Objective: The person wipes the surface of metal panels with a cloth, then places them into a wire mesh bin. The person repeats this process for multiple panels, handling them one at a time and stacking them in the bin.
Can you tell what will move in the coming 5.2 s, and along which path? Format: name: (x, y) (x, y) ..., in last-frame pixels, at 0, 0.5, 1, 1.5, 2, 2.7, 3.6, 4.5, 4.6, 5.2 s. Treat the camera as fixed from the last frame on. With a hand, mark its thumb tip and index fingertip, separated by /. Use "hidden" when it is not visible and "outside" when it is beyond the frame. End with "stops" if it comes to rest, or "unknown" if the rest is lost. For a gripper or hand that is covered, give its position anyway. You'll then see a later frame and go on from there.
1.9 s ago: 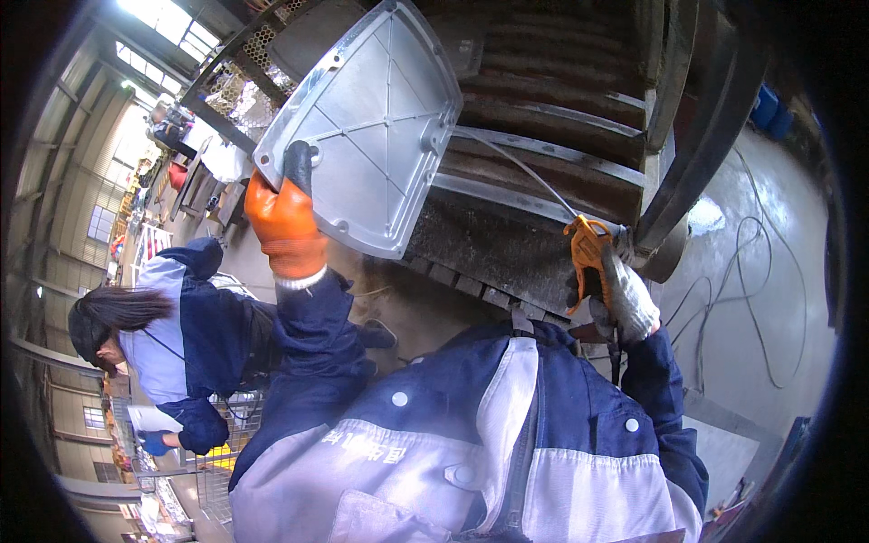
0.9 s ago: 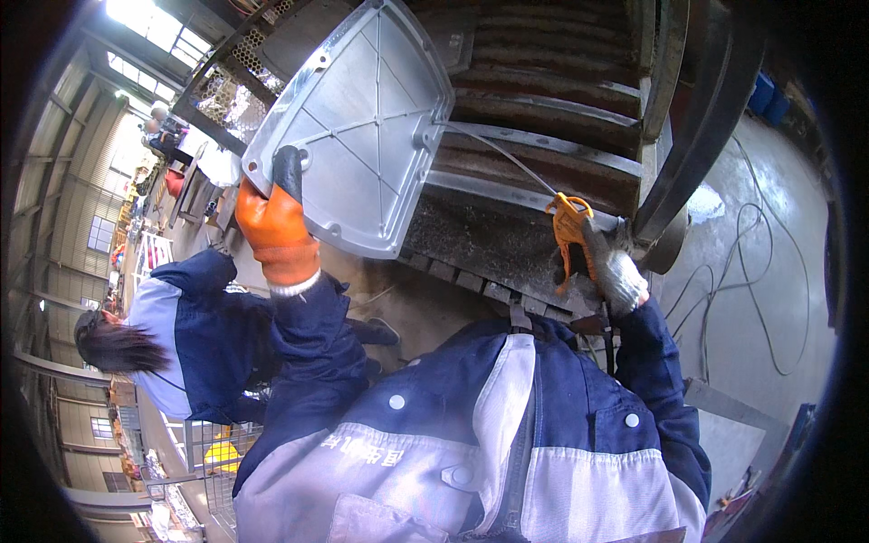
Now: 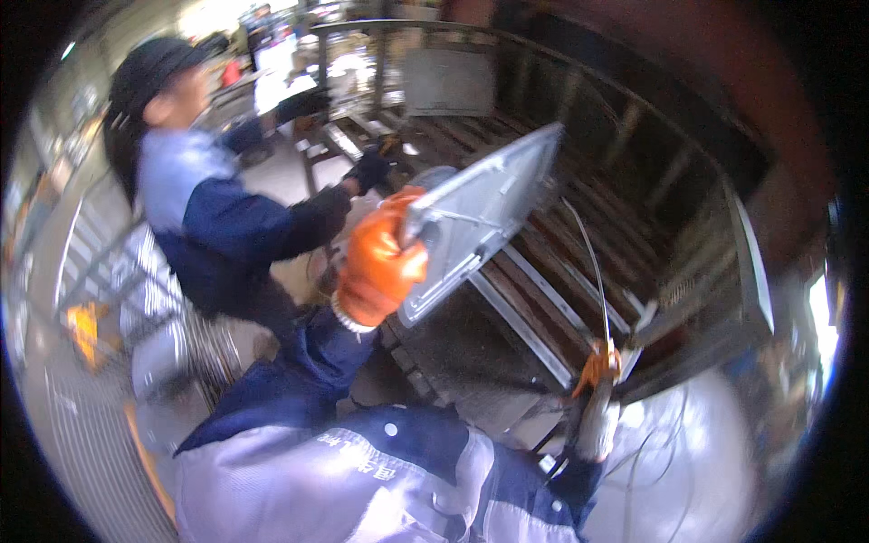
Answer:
orange air blow gun with long nozzle: (600, 367) (602, 226) (486, 218) (417, 257) (432, 237) (553, 220) (553, 270) (608, 249) (594, 235) (587, 178)
silver cast metal panel: (482, 217) (369, 253) (119, 351) (221, 469) (200, 435) stops
silver cast metal panel: (575, 216) (575, 216) (575, 216) (575, 216) (575, 216) (575, 216) (520, 91) (521, 103) (519, 115) (515, 123)
left hand: (430, 232)/(423, 199) (323, 259)/(302, 225) (137, 390)/(120, 373) (271, 445)/(256, 440) (271, 335)/(276, 335) (400, 76)/(414, 77) (478, 95)/(482, 89) (520, 113)/(518, 108) (526, 130)/(523, 124) (436, 120)/(442, 119)
right hand: (610, 371)/(589, 367) (589, 262)/(593, 228) (490, 209)/(483, 228) (426, 259)/(449, 274) (436, 230)/(455, 259) (553, 227)/(560, 237) (525, 286)/(532, 278) (608, 254)/(594, 261) (597, 241)/(582, 248) (584, 176)/(577, 199)

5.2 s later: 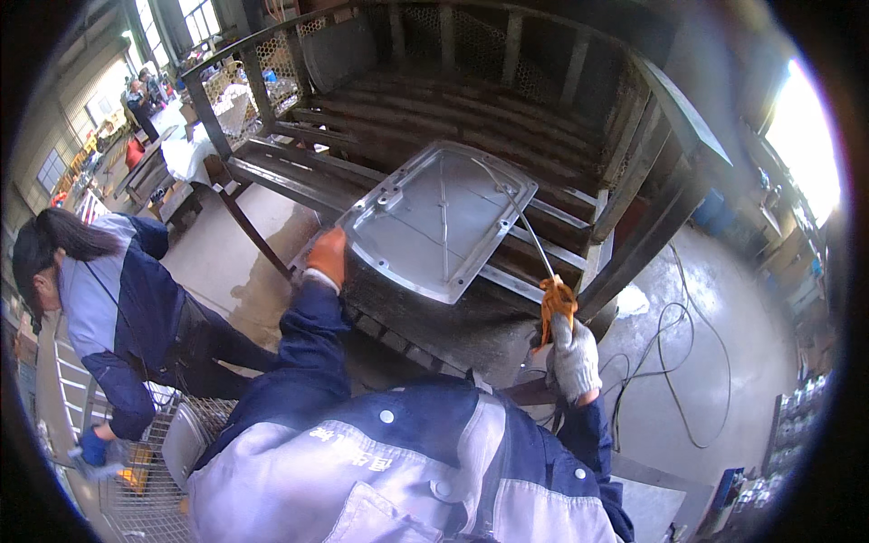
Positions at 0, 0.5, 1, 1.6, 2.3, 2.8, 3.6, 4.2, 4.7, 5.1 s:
orange air blow gun with long nozzle: (557, 303) (565, 335) (543, 333) (551, 322) (561, 349) (616, 415) (651, 332) (503, 392) (382, 449) (344, 453)
silver cast metal panel: (440, 220) (397, 180) (409, 181) (411, 181) (417, 187) (486, 233) (411, 260) (295, 520) outside outside
left hand: (338, 242)/(345, 233) (305, 167)/(296, 148) (324, 176)/(300, 151) (330, 181)/(308, 155) (343, 176)/(309, 153) (461, 300)/(472, 260) (389, 281)/(371, 246) outside outside outside
right hand: (554, 316)/(547, 328) (566, 351)/(552, 369) (549, 353)/(525, 364) (556, 339)/(538, 352) (560, 365)/(557, 373) (606, 431)/(607, 405) (627, 346)/(626, 338) (505, 416)/(485, 385) (399, 465)/(397, 452) (354, 473)/(359, 461)

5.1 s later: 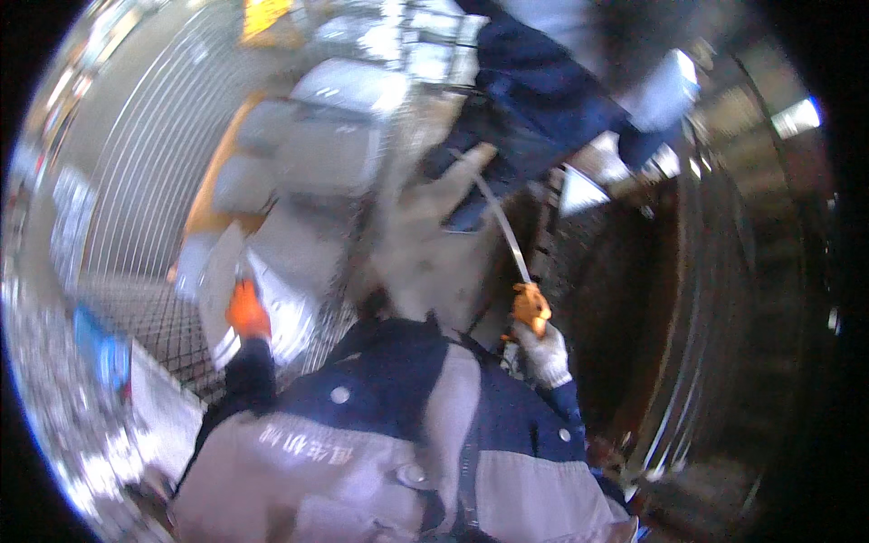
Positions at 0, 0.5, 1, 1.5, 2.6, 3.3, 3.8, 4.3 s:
orange air blow gun with long nozzle: (530, 307) (587, 408) outside outside hidden hidden hidden hidden
silver cast metal panel: (225, 292) (227, 268) stops
left hand: (251, 303)/(247, 282) (322, 281)/(324, 270) (456, 290)/(456, 287) (517, 368)/(516, 364) outside/(605, 537) outside (423, 541)/(421, 529) (214, 525)/(200, 509)
right hand: (515, 324)/(516, 321) (568, 419)/(579, 401) outside outside unknown

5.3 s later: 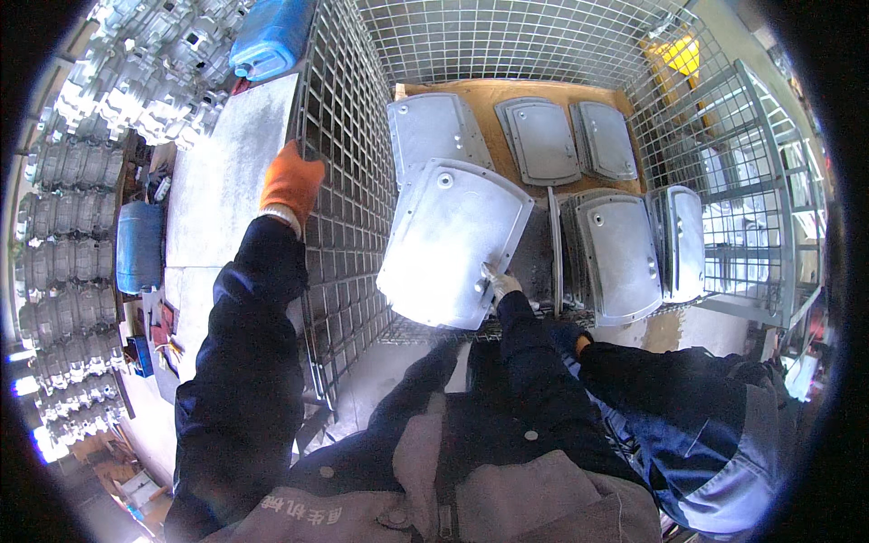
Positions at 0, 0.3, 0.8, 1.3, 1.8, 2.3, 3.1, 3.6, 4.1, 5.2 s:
silver cast metal panel: hidden hidden hidden (446, 242) (446, 242) (446, 242) (446, 242) (441, 250) (444, 245) (429, 104)
silver cast metal panel: (452, 244) (451, 248) (454, 226) (499, 129) (539, 116) (525, 144) (537, 147) stops
left hand: (316, 160)/(305, 153) (315, 130)/(292, 120) (304, 142)/(294, 131) (299, 148)/(292, 134) (285, 160)/(276, 148) (276, 163)/(272, 149) (276, 152)/(269, 148) (280, 150)/(277, 142) (273, 156)/(264, 149) (305, 149)/(294, 142)
right hand: (482, 265)/(486, 271) (483, 273)/(482, 278) (481, 238)/(476, 241) (546, 127)/(532, 143) (552, 107)/(554, 108) (536, 138)/(535, 139) (506, 243)/(510, 262) (468, 262)/(469, 276) (467, 256)/(475, 266) (442, 85)/(444, 88)

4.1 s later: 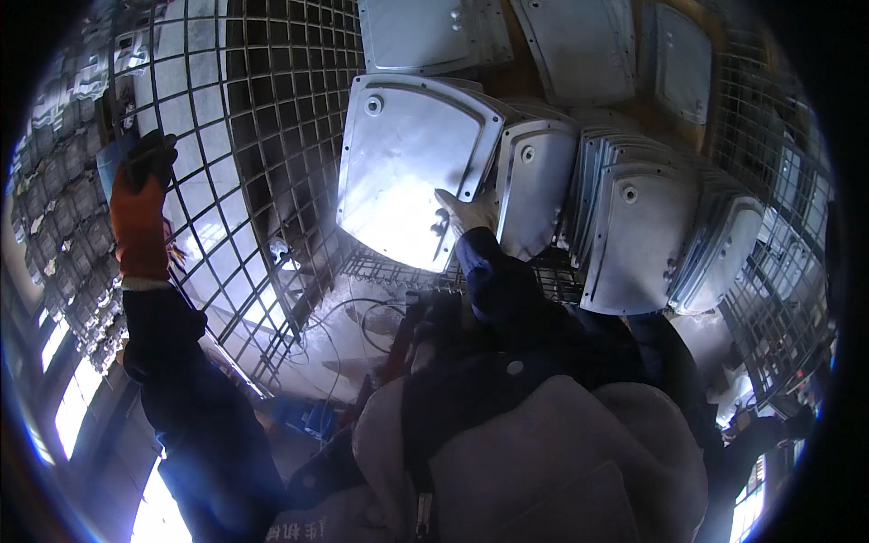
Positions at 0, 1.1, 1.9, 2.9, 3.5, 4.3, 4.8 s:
silver cast metal panel: (414, 171) outside (415, 17) stops
silver cast metal panel: (534, 186) (534, 186) (534, 186) (530, 191) (529, 185) (575, 157) (581, 43)
left hand: (156, 160)/(148, 146) (169, 165)/(160, 152) (156, 180)/(153, 168) (151, 167)/(147, 148) (155, 150)/(155, 137) (168, 146)/(163, 133) (161, 157)/(149, 143)
right hand: (439, 194)/(455, 196) outside (482, 40)/(478, 32) (485, 256)/(531, 249) (472, 235)/(477, 232) (620, 159)/(619, 151) (606, 47)/(612, 41)

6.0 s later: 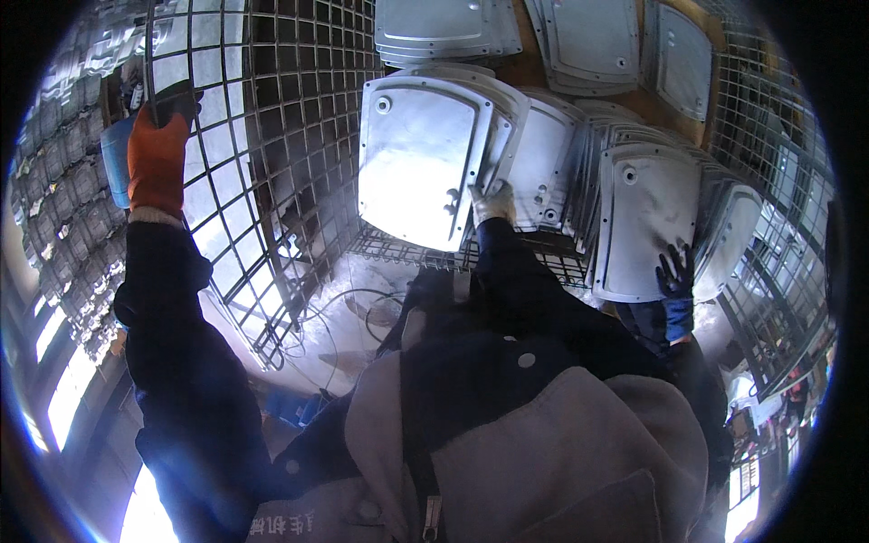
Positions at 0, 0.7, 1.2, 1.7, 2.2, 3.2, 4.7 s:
small stack of silver metal panels: (424, 163) (398, 145) (392, 132) outside outside outside outside
small stack of silver metal panels: hidden (478, 124) (478, 124) (478, 124) (478, 124) (423, 161) (569, 32)
left hand: (175, 110)/(179, 96) (179, 112)/(177, 97) (184, 115)/(183, 100) (190, 123)/(181, 109) (184, 124)/(181, 107) (175, 118)/(166, 110) (183, 118)/(182, 103)
right hand: (478, 180)/(492, 178) (403, 134)/(419, 119) (401, 111)/(403, 107) outside outside (477, 154)/(462, 152) (582, 51)/(598, 45)

